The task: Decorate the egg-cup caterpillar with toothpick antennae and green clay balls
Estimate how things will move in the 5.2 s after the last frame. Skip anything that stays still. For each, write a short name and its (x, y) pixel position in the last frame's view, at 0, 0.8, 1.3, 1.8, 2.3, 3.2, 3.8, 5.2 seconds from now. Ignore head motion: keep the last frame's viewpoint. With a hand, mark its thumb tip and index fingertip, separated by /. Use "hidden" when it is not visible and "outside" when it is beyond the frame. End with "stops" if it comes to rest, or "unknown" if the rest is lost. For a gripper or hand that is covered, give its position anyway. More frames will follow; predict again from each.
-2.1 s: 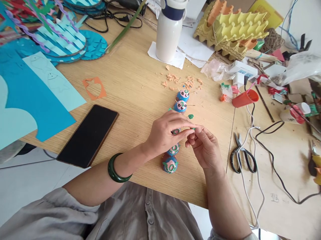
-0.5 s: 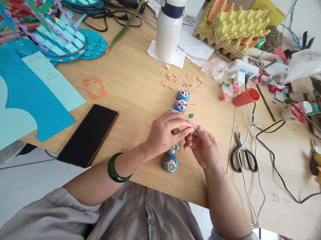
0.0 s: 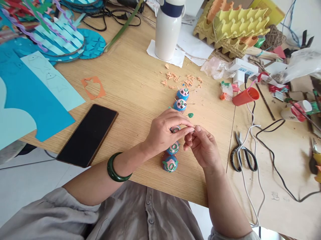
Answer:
left hand: (194, 128)/(194, 126) (193, 127)/(193, 127) (189, 124)/(191, 124) (191, 118)/(195, 114) (196, 127)/(191, 131) (196, 132)/(198, 127) (193, 129)/(193, 128) (196, 131)/(199, 128)
right hand: (196, 126)/(191, 135) (195, 125)/(190, 134) (196, 125)/(192, 131) (202, 124)/(198, 126) (196, 128)/(194, 122) (197, 127)/(194, 132) (197, 125)/(194, 137) (198, 128)/(192, 139)

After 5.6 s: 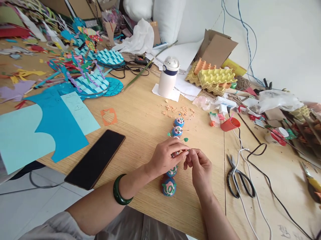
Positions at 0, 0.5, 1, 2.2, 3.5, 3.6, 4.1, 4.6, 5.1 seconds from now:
left hand: (187, 151)/(190, 149) (187, 151)/(189, 150) (187, 150)/(187, 149) (189, 154)/(186, 155) (189, 151)/(192, 152) (188, 153)/(192, 153) (186, 151)/(191, 152) (186, 147)/(189, 150) (189, 151)/(186, 152)
right hand: (191, 150)/(187, 158) (190, 149)/(186, 157) (190, 149)/(189, 146) (189, 150)/(184, 150) (192, 151)/(190, 146) (191, 152)/(189, 149) (189, 154)/(186, 150) (192, 153)/(190, 146) (190, 151)/(186, 146)

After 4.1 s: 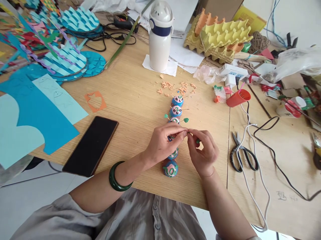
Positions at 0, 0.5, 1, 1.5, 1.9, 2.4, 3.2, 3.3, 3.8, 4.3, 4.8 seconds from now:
toothpick with green clay ball: (188, 132) (188, 129) (188, 130) (192, 127) (192, 128) (192, 130) (185, 125) (184, 122) (184, 128) (181, 125) (182, 127)
left hand: (187, 132)/(192, 133) (186, 128)/(190, 131) (189, 132)/(187, 133) (184, 131)/(194, 126) (184, 131)/(195, 127) (189, 130)/(186, 132) (185, 124)/(185, 126) (185, 123)/(183, 126) (186, 125)/(184, 114) (182, 119)/(181, 113) (183, 121)/(183, 115)
right hand: (190, 135)/(187, 131) (193, 134)/(191, 126) (191, 132)/(186, 127) (192, 129)/(190, 132) (193, 128)/(191, 135) (193, 130)/(191, 124) (195, 129)/(194, 125) (195, 129)/(194, 124) (186, 135)/(187, 115) (200, 78)/(218, 64) (212, 76)/(209, 75)

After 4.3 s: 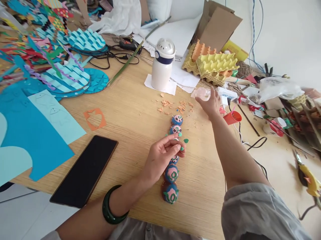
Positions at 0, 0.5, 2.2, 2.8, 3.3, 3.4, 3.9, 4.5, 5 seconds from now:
toothpick with green clay ball: (182, 149) (183, 151) (181, 144) (162, 143) (160, 152) (162, 154) hidden hidden (179, 160)
small plastic bag of pink clay: (201, 93) (201, 90) (197, 96) (213, 98) (199, 142) (197, 142) (189, 140) (183, 133) (183, 133)
small clear plastic bag: hidden hidden hidden hidden (195, 150) (192, 152) (184, 154) (194, 160) (195, 168)
small plastic bag of pale clay: hidden hidden hidden hidden hidden hidden hidden (187, 157) (193, 160)
left hand: (184, 144)/(181, 136) (184, 146)/(184, 138) (180, 139)/(182, 147) (169, 129)/(165, 140) (168, 142)/(163, 148) (167, 146)/(164, 151) (177, 159)/(182, 156) (175, 152)/(179, 155) (196, 164)/(188, 157)
right hand: (197, 99)/(212, 87) (207, 96)/(204, 95) (203, 94)/(196, 82) (212, 101)/(211, 92) (198, 146)/(198, 137) (197, 148)/(195, 138) (190, 152)/(187, 139) (202, 145)/(200, 142) (193, 157)/(196, 157)

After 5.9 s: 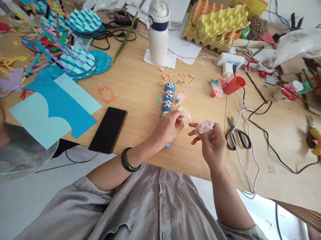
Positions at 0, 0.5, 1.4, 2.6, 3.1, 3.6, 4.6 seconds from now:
toothpick with green clay ball: (174, 118) (178, 121) (178, 120) (180, 125) (178, 126) (175, 119) (170, 108)
small clear plastic bag: (205, 127) (189, 124) (193, 125) (189, 129) (188, 132) (190, 122) (183, 110)
left hand: (181, 121)/(184, 120) (186, 122)/(186, 124) (188, 123)/(183, 125) (191, 132)/(185, 130) (191, 135)/(184, 132) (186, 121)/(182, 122) (178, 108)/(177, 108)
right hand: (200, 128)/(198, 124) (188, 125)/(186, 125) (193, 131)/(188, 122) (194, 134)/(189, 127) (192, 129)/(191, 131) (193, 124)/(192, 126) (192, 114)/(188, 115)

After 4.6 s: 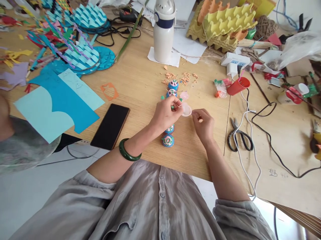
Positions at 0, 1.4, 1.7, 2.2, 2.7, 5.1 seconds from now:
toothpick with green clay ball: (173, 107) (179, 119) (180, 120) (184, 116) hidden hidden
small plastic bag of pink clay: (185, 95) (185, 95) (188, 99) (198, 121) (198, 120) (200, 75)
small clear plastic bag: (186, 109) (191, 123) (191, 125) hidden hidden hidden
left hand: (182, 107)/(180, 107) (187, 120)/(187, 120) (188, 121)/(188, 122) (192, 117)/(193, 117) (196, 123)/(198, 127) (163, 93)/(167, 95)
right hand: (194, 114)/(191, 114) (195, 111)/(194, 106) (187, 100)/(186, 96) (197, 120)/(200, 118) (190, 120)/(195, 119) (202, 75)/(204, 79)

